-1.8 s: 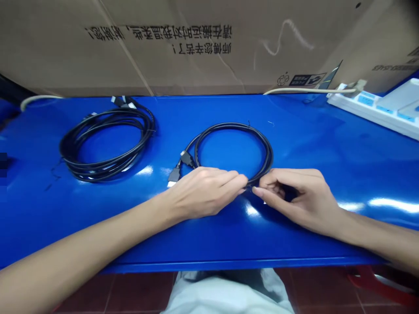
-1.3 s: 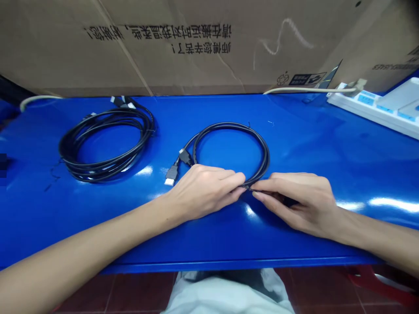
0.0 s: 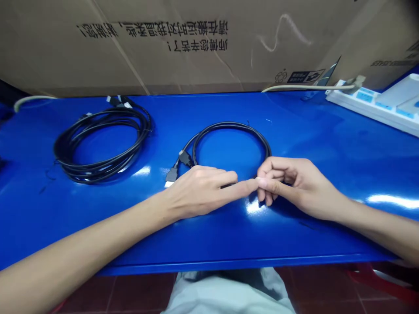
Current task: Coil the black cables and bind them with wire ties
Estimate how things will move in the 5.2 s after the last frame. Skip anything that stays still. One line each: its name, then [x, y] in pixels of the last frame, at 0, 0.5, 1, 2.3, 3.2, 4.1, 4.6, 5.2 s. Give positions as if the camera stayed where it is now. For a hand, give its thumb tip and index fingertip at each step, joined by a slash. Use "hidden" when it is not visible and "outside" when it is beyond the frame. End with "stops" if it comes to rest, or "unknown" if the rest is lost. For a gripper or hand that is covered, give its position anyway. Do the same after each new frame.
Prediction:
black wire twist tie: [257, 181] [260, 185] [258, 182] [251, 187] [250, 188] [253, 193] [255, 196] [256, 191]
left hand: [235, 190]/[251, 185] [248, 195]/[237, 195] [246, 195]/[240, 194] [242, 192]/[243, 178] [244, 193]/[247, 186] [246, 198]/[239, 195] [243, 194]/[239, 189] [243, 195]/[240, 192]
right hand: [259, 188]/[261, 189] [261, 184]/[263, 186] [260, 180]/[263, 180] [257, 209]/[257, 205] [253, 192]/[261, 206] [258, 209]/[265, 213] [264, 187]/[256, 206] [253, 199]/[256, 204]

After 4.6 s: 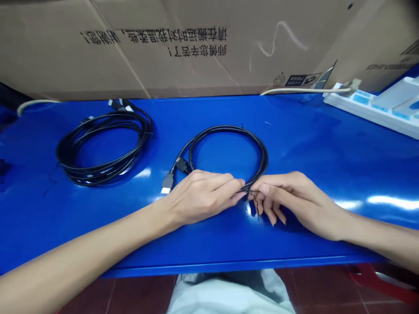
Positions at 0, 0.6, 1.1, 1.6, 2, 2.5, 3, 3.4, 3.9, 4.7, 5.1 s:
black wire twist tie: [254, 197] [255, 193] [250, 192] [251, 198] [254, 191] [257, 187] [251, 183] [250, 197] [271, 154] hidden hidden
left hand: [242, 196]/[239, 190] [242, 196]/[239, 193] [243, 196]/[237, 194] [243, 196]/[236, 193] [245, 197]/[238, 196] [247, 197]/[245, 185] [248, 198]/[240, 190] [242, 189]/[232, 180] [240, 197]/[217, 190] [232, 203]/[213, 196] [242, 210]/[226, 195]
right hand: [262, 188]/[255, 207] [252, 200]/[255, 205] [254, 202]/[255, 203] [256, 191]/[258, 207] [251, 199]/[251, 202] [258, 202]/[262, 210] [270, 216]/[277, 224] [277, 224]/[291, 236] [280, 166]/[291, 170] [272, 178]/[251, 160] [259, 193]/[255, 190]

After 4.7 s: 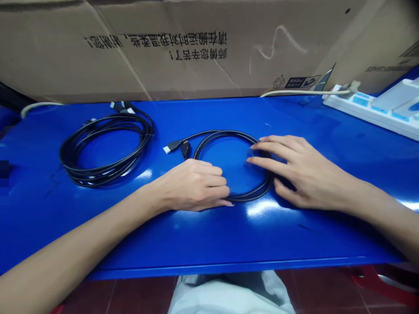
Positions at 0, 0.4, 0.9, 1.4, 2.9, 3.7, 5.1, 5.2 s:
black HDMI cable coil: [231, 164] [228, 163] [227, 168] [219, 166] [219, 160] stops
left hand: [233, 204]/[214, 197] [242, 212]/[226, 197] [249, 222]/[226, 206] [245, 213]/[225, 204] [246, 198]/[243, 185] stops
right hand: [272, 179]/[251, 162] [259, 194]/[255, 191] [258, 205]/[256, 201] [259, 194]/[253, 186] [260, 185]/[268, 205] unknown

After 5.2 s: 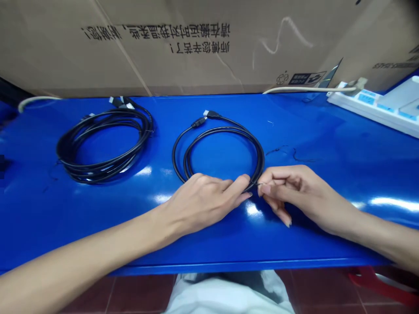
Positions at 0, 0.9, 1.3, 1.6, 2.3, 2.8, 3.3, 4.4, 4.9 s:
black wire twist tie: [258, 185] [254, 186] [256, 186] [254, 188] [256, 184] [256, 187] [254, 187] [255, 188] [281, 170]
left hand: [248, 196]/[244, 185] [246, 197]/[242, 186] [246, 197]/[241, 185] [246, 197]/[240, 186] [246, 197]/[240, 186] [250, 199]/[245, 187] [246, 197]/[241, 186] [243, 197]/[233, 191] [244, 198]/[228, 196]
right hand: [261, 189]/[265, 199] [268, 197]/[258, 197] [262, 192]/[258, 189] [260, 195]/[256, 189] [260, 190]/[261, 192] [256, 195]/[270, 210] [269, 191]/[261, 193] [258, 195]/[260, 198] [281, 169]/[286, 179]

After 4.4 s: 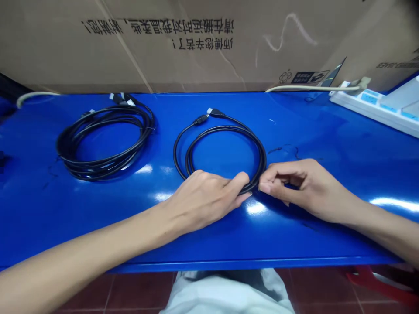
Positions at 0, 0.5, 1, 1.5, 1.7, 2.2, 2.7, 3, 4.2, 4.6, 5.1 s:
black HDMI cable coil: [221, 158] [221, 157] [220, 150] [236, 167] [240, 164] [241, 154] [241, 201] [241, 211] [247, 176] [252, 175] [258, 174]
black wire twist tie: [259, 185] [286, 167] [288, 148] hidden hidden hidden hidden hidden hidden hidden hidden
left hand: [246, 194]/[236, 189] [248, 196]/[231, 194] [247, 186]/[232, 186] [259, 221]/[239, 210] [249, 204]/[239, 193] [214, 138]/[201, 111] [225, 143]/[214, 168] [225, 150]/[224, 174] [223, 136]/[239, 144] [226, 138]/[236, 147] [225, 139]/[244, 149]
right hand: [262, 193]/[265, 196] [287, 166]/[292, 176] [292, 146]/[292, 138] [274, 158]/[272, 157] [276, 164]/[281, 160] [277, 162]/[278, 157] [274, 168]/[275, 165] [269, 174]/[264, 174] [282, 153]/[276, 141] [290, 147]/[281, 136] [295, 139]/[284, 134]

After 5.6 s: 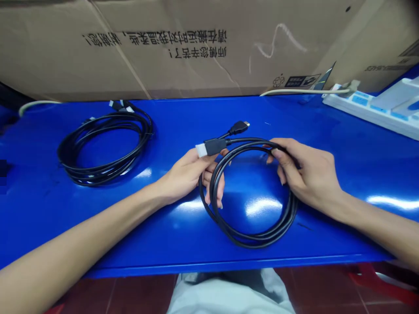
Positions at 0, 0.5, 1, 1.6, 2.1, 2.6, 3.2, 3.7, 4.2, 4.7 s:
black HDMI cable coil: [249, 191] [246, 198] [248, 194] [242, 199] [244, 191] [246, 191] [238, 175] [235, 171] [235, 167] [231, 167]
left hand: [224, 149]/[230, 170] [226, 143]/[225, 181] [207, 129]/[235, 173] [208, 131]/[217, 175] [219, 142]/[213, 169] [223, 144]/[227, 167] [205, 136]/[208, 156] [204, 133]/[211, 150] [195, 133]/[211, 140] [198, 134]/[207, 142]
right hand: [276, 155]/[264, 152] [273, 159]/[260, 152] [274, 157]/[263, 154] [270, 161]/[258, 155] [276, 152]/[266, 156] [273, 150]/[272, 164] [268, 165]/[255, 151] [265, 163]/[255, 151] [269, 157]/[256, 149] [257, 188]/[250, 165]

